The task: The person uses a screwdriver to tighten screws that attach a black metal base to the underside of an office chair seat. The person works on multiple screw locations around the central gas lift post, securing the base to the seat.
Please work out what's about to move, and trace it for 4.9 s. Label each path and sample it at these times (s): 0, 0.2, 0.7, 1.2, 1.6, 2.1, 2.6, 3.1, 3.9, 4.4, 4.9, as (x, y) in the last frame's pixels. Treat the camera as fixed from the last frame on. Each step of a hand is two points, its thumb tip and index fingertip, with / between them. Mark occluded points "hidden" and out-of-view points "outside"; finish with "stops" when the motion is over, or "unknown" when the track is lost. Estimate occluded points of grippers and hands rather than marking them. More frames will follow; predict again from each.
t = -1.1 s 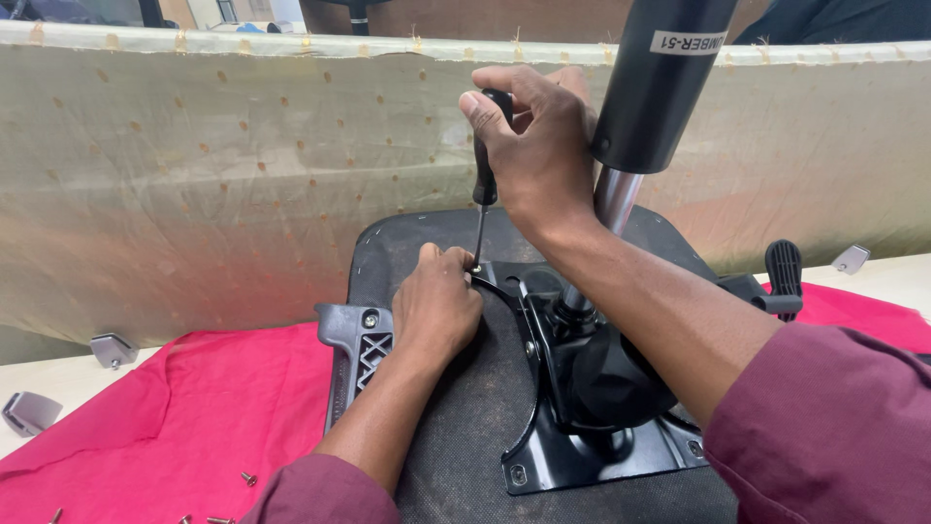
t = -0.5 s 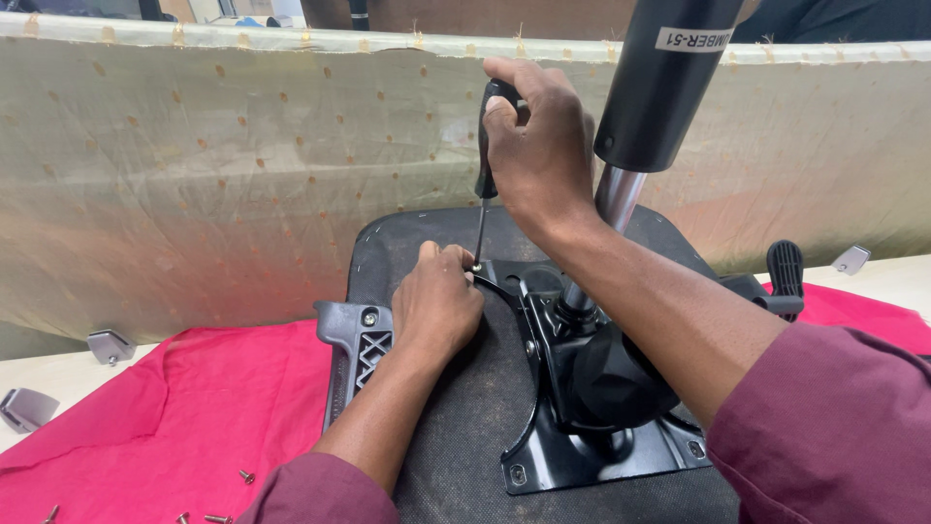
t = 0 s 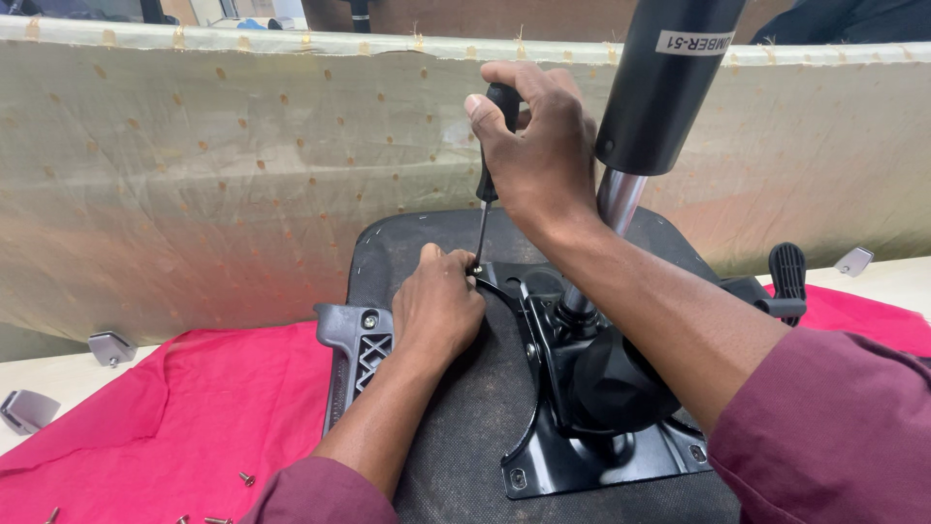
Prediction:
left hand: (466, 283)/(472, 264) (468, 285)/(472, 265) (469, 287)/(473, 264) (470, 285)/(474, 265) (471, 285)/(474, 262) (472, 284)/(473, 264) (471, 285)/(472, 262) (468, 285)/(474, 266) (488, 266)/(477, 250) (490, 269)/(475, 253) (491, 275)/(471, 255)
right hand: (478, 108)/(489, 79) (489, 102)/(483, 66) (494, 97)/(489, 53) (497, 89)/(498, 57) (500, 98)/(494, 67) (492, 89)/(502, 69) (492, 104)/(500, 89) (511, 90)/(521, 75) (495, 95)/(506, 67) (476, 103)/(484, 73) (475, 111)/(497, 67)

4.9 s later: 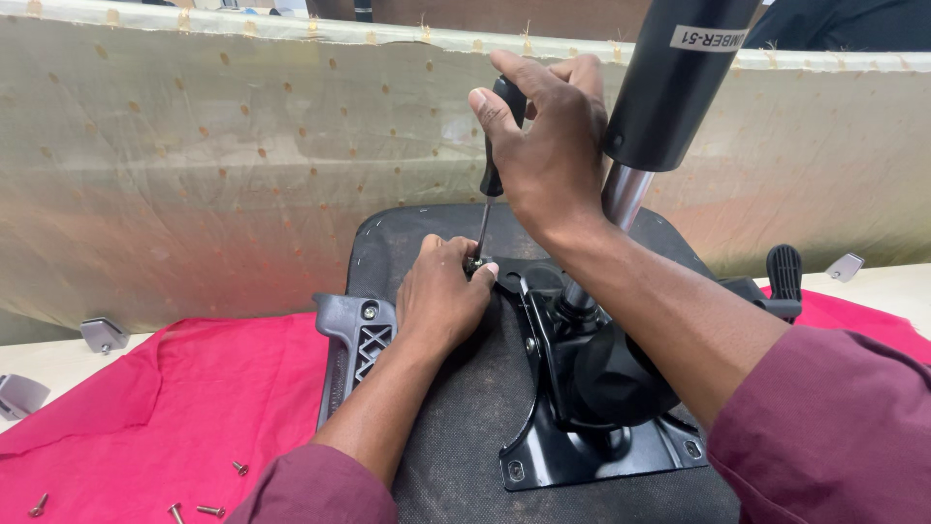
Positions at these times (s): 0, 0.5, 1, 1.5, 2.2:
right hand: (481, 104)/(504, 60) (480, 101)/(494, 57) (504, 98)/(498, 51) (498, 94)/(497, 49) (491, 102)/(493, 64)

